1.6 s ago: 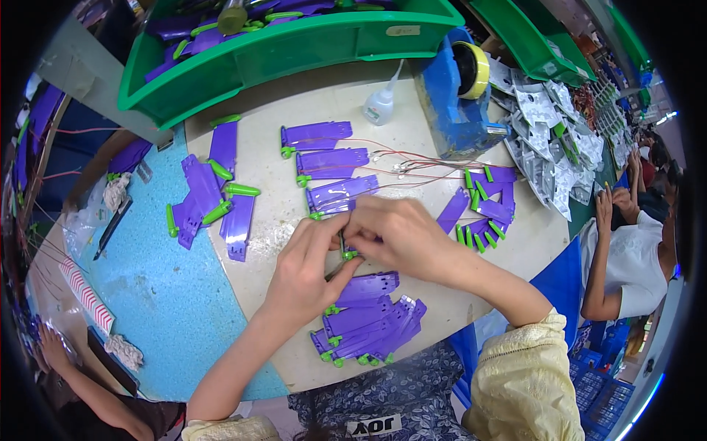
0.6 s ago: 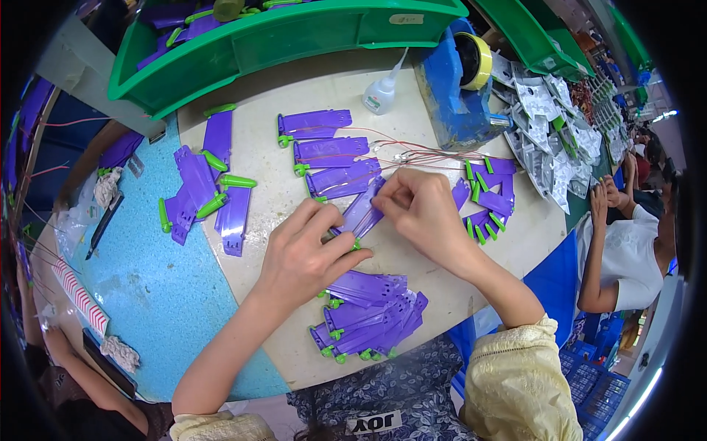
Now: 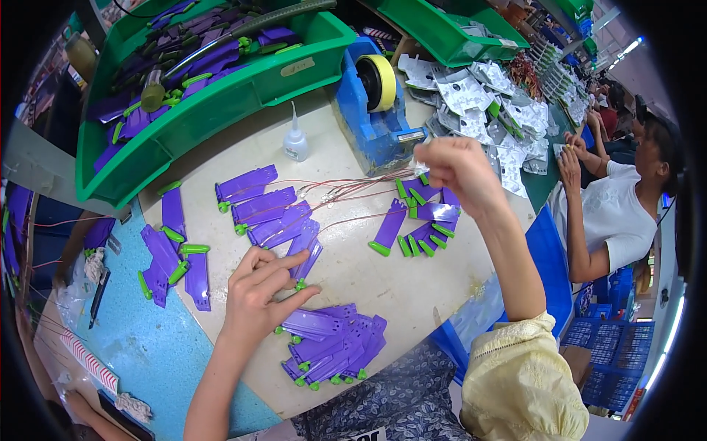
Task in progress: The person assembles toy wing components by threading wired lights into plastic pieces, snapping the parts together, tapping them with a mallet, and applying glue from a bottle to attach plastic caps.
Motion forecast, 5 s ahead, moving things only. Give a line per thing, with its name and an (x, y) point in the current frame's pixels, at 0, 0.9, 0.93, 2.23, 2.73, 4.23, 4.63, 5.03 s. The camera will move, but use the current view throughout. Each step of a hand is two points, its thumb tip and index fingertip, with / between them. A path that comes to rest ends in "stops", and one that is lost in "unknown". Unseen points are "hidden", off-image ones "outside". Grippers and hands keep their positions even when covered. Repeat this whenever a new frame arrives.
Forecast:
purple toy wing with green tip: (306, 251) (297, 255) (297, 254) (267, 240) stops
purple toy wing with green tip: (313, 324) (313, 324) (313, 324) (313, 324) (313, 324) (309, 268) stops
thin red wire with light: hidden (329, 228) (329, 229) (357, 268) (344, 234) (381, 297) (378, 302) (376, 307)
left hand: (311, 291)/(291, 285) (313, 288)/(304, 267) (313, 287)/(306, 263) (318, 286)/(307, 260) (348, 316)/(333, 297) (311, 289)/(288, 255) stops
right hand: (419, 143)/(426, 158) (334, 235)/(326, 223) (338, 225)/(331, 212) (327, 279)/(325, 271) (340, 261)/(338, 257) (311, 271)/(309, 265) (311, 277)/(307, 271) (319, 283)/(307, 276)

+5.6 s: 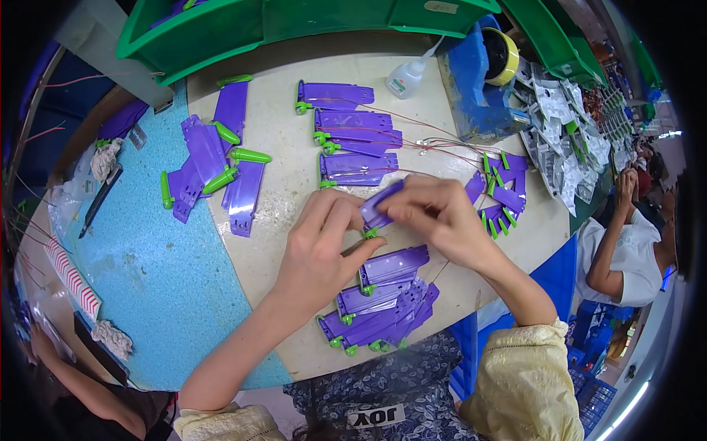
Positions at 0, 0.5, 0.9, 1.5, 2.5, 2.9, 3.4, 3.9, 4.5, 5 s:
purple toy wing with green tip: (381, 206) (388, 196) (388, 197) (384, 196) (380, 197) (366, 187) (369, 175) stops
purple toy wing with green tip: (393, 266) (393, 266) (393, 266) (393, 266) (393, 266) (393, 266) (377, 246) (383, 232) (382, 226) (392, 207)
thin red wire with light: (441, 270) (433, 179) (450, 183) (442, 181) (436, 179) stops
left hand: (372, 242)/(358, 222) (375, 244)/(367, 225) (370, 241)/(349, 235) (372, 239)/(374, 215) (372, 238)/(368, 219) (352, 225)/(344, 214) (365, 249)/(368, 211) (375, 252)/(364, 208) (376, 252)/(366, 219) (379, 256)/(367, 242)
right hand: (395, 216)/(391, 208) (455, 166)/(458, 151) (516, 118)/(512, 132) (390, 230)/(374, 212) (437, 134)/(440, 132) (581, 213)/(596, 209) (386, 231)/(387, 225) (377, 235)/(379, 229) (389, 247)/(374, 238) (413, 204)/(414, 197)

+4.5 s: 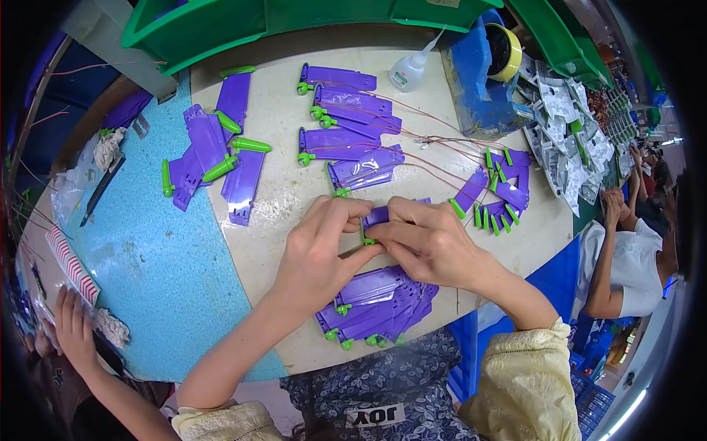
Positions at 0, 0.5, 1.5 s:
purple toy wing with green tip: (381, 218) (392, 200) (389, 199)
left hand: (375, 245)/(365, 210) (378, 249)/(366, 234) (381, 239)/(389, 180)
right hand: (387, 240)/(372, 230) (412, 197)/(414, 190) (397, 236)/(379, 222)

